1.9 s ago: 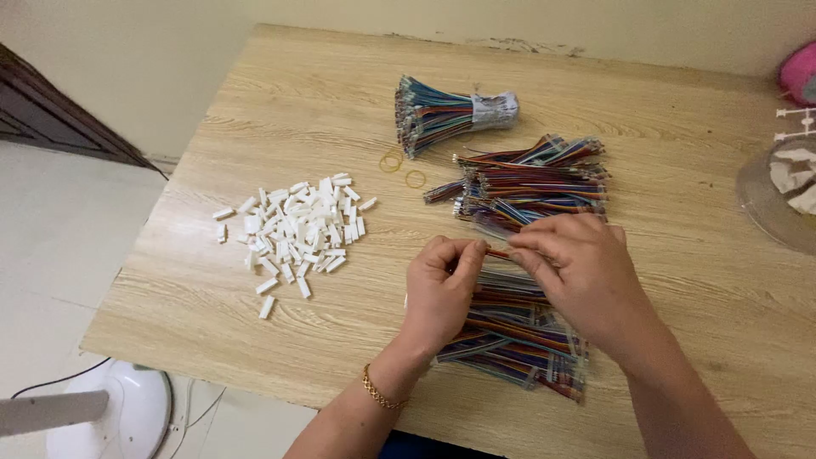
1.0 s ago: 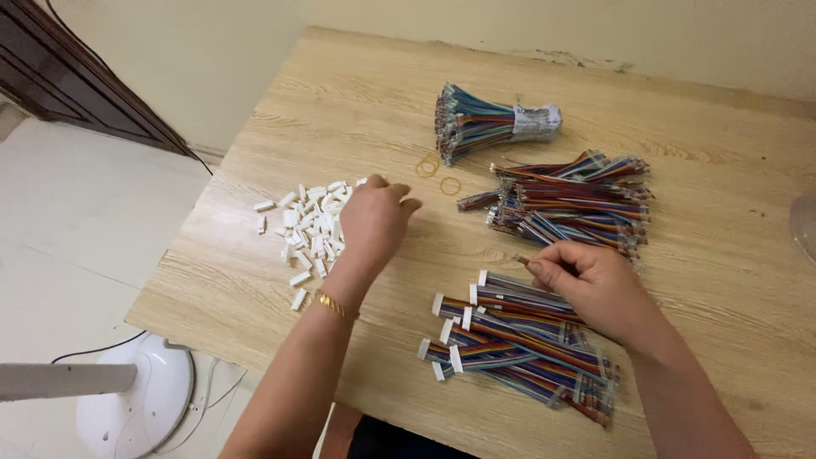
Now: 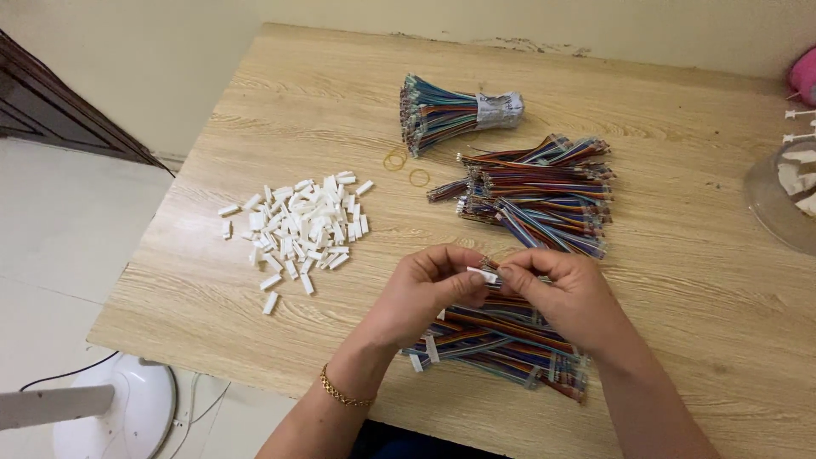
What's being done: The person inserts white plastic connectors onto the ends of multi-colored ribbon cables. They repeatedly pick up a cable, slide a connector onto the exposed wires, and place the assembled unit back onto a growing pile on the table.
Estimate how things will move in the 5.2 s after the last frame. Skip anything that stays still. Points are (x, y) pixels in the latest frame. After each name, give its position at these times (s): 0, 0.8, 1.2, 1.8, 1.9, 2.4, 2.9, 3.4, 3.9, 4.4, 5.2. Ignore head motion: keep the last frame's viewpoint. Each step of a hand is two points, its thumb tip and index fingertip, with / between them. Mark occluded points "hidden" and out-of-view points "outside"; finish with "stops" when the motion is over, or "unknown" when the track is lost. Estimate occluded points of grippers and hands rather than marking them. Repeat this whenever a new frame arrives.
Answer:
multi-colored ribbon cable: (542, 277) (558, 292) (557, 293) (544, 287) (543, 286) (540, 291) (551, 297) (558, 301) (560, 298) (565, 299) (574, 299)
white plastic connector: (482, 274) (481, 295) (483, 295) (493, 285) (492, 283) (482, 271) (478, 266) (482, 273) (485, 276) stops
left hand: (474, 276)/(480, 263) (483, 271)/(493, 275) (481, 272)/(491, 275) (480, 275)/(480, 267) (479, 273)/(477, 267) (481, 276)/(486, 251) (469, 268)/(484, 242) (473, 273)/(494, 252) (477, 274)/(497, 255) (482, 277)/(500, 257) (487, 283)/(503, 260)
right hand: (509, 272)/(502, 275) (504, 283)/(503, 284) (505, 278)/(502, 281) (509, 276)/(499, 277) (508, 276)/(498, 281) (501, 276)/(494, 273) (508, 286)/(504, 289) (508, 293)/(506, 303) (508, 296)/(504, 307) (509, 295)/(509, 309) (515, 291)/(522, 303)

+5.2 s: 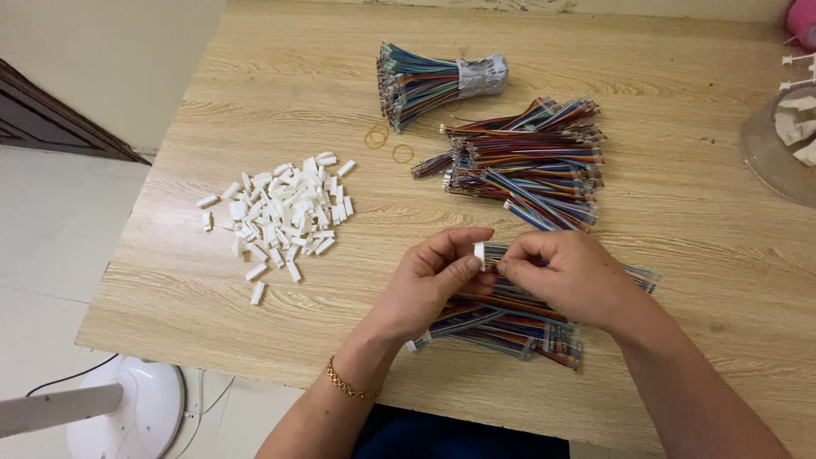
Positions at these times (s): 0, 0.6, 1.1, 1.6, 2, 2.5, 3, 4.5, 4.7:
multi-colored ribbon cable: (566, 270) (568, 270) (567, 267) (575, 266) (576, 266) (579, 259) (586, 270) (558, 262) (558, 262)
right hand: (505, 266)/(513, 278) (495, 267)/(501, 275) (503, 267)/(508, 277) (495, 265)/(497, 264) (503, 264)/(506, 268) (512, 257)/(515, 257) (513, 261)/(517, 262) (499, 256)/(502, 265) (496, 258)/(500, 264)

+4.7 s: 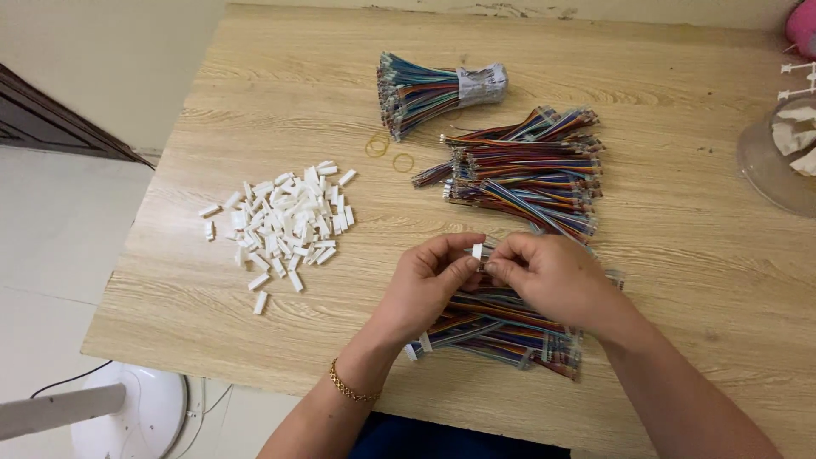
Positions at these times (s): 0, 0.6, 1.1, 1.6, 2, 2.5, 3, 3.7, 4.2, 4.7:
multi-colored ribbon cable: (551, 270) (551, 268) (549, 268) (505, 258) (499, 252) (490, 256) (489, 261) (508, 272) (503, 255) (506, 268)
white plastic connector: (477, 254) (474, 255) (475, 257) (441, 248) (425, 243) hidden hidden hidden hidden hidden
left hand: (475, 261)/(483, 241) (469, 262)/(479, 243) (472, 265)/(481, 247) (437, 255)/(448, 237) (421, 249)/(431, 231) (460, 252)/(457, 241) (500, 264)/(503, 258) (464, 238)/(472, 241) (474, 242)/(481, 239) (461, 232)/(479, 250)
right hand: (490, 266)/(494, 271) (481, 268)/(489, 277) (481, 271)/(487, 270) (524, 241)/(523, 219) (522, 254)/(521, 262) (511, 260)/(512, 271) (505, 268)/(507, 276) (537, 277)/(544, 285) (487, 249)/(483, 247) (496, 254)/(500, 264)

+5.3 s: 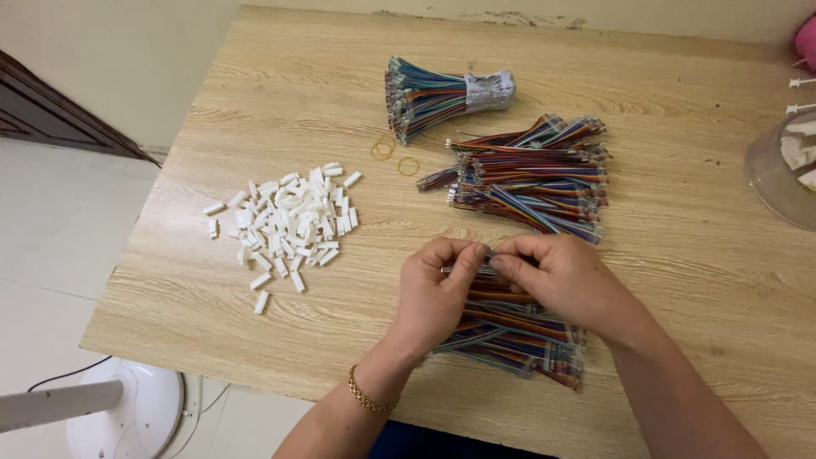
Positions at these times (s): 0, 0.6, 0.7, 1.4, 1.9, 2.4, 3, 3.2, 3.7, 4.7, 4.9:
multi-colored ribbon cable: (513, 278) (535, 276) (534, 275) (526, 278) (525, 280) (545, 284) (547, 300) (547, 302) (548, 301) (554, 299) (557, 299)
white plastic connector: hidden (474, 278) (473, 277) hidden hidden (485, 260) stops
left hand: (480, 249)/(483, 253) (472, 277)/(476, 278) (471, 276)/(476, 278) (478, 266)/(488, 237) (481, 266)/(490, 239) (480, 266)/(491, 253) (470, 262)/(483, 252) stops
right hand: (490, 261)/(495, 268) (508, 250)/(506, 259) (506, 253)/(506, 265) (502, 265)/(504, 272) (501, 263)/(496, 265) (506, 260)/(509, 269) (502, 273)/(511, 283) stops

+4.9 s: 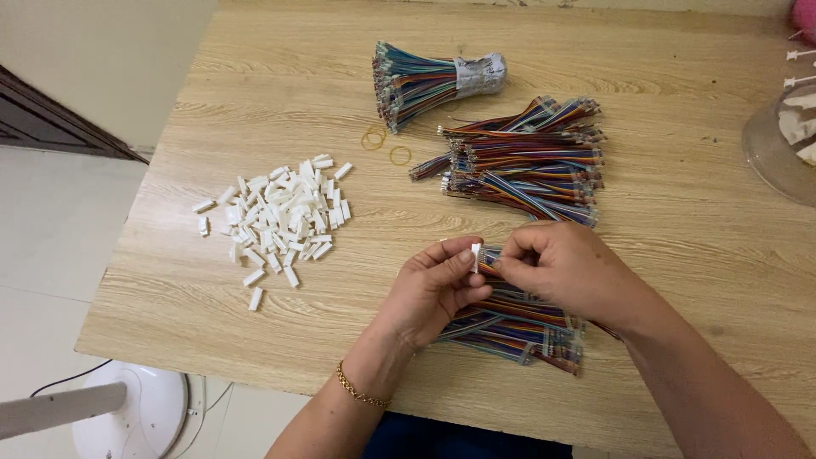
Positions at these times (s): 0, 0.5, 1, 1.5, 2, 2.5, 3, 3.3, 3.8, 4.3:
left hand: (466, 254)/(477, 243) (468, 256)/(476, 242) (470, 262)/(476, 245) (474, 265)/(481, 246) (476, 264)/(485, 257) stops

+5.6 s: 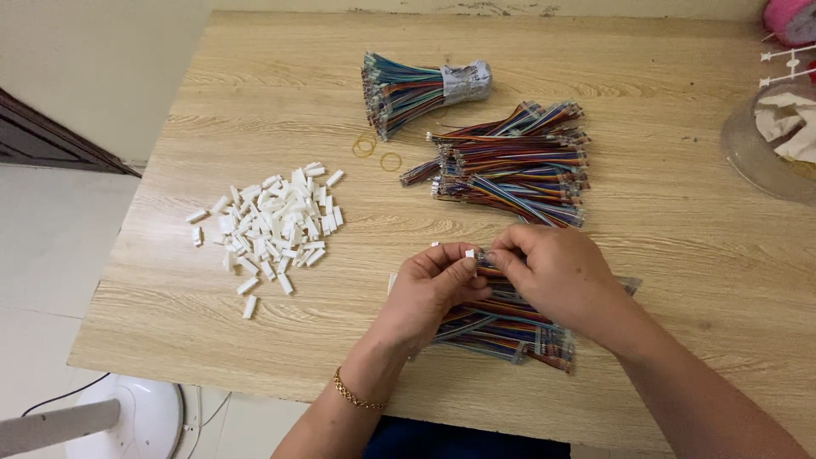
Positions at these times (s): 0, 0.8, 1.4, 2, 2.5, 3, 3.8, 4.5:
multi-colored ribbon cable: (553, 275) (557, 279) (550, 278) (548, 281) (547, 283) (545, 285) (539, 284) (538, 282)
left hand: (468, 261)/(477, 254) (473, 267)/(481, 260) (472, 269)/(479, 263) (469, 273)/(477, 272) (467, 268)/(479, 263) (466, 266)/(476, 257) (462, 263)/(471, 253) (460, 259)/(466, 246)
right hand: (491, 258)/(498, 253) (490, 263)/(499, 266) (490, 267)/(497, 269) (491, 272)/(500, 280) (492, 272)/(496, 279) (487, 273)/(493, 271) (487, 268)/(493, 283) (485, 266)/(489, 255)

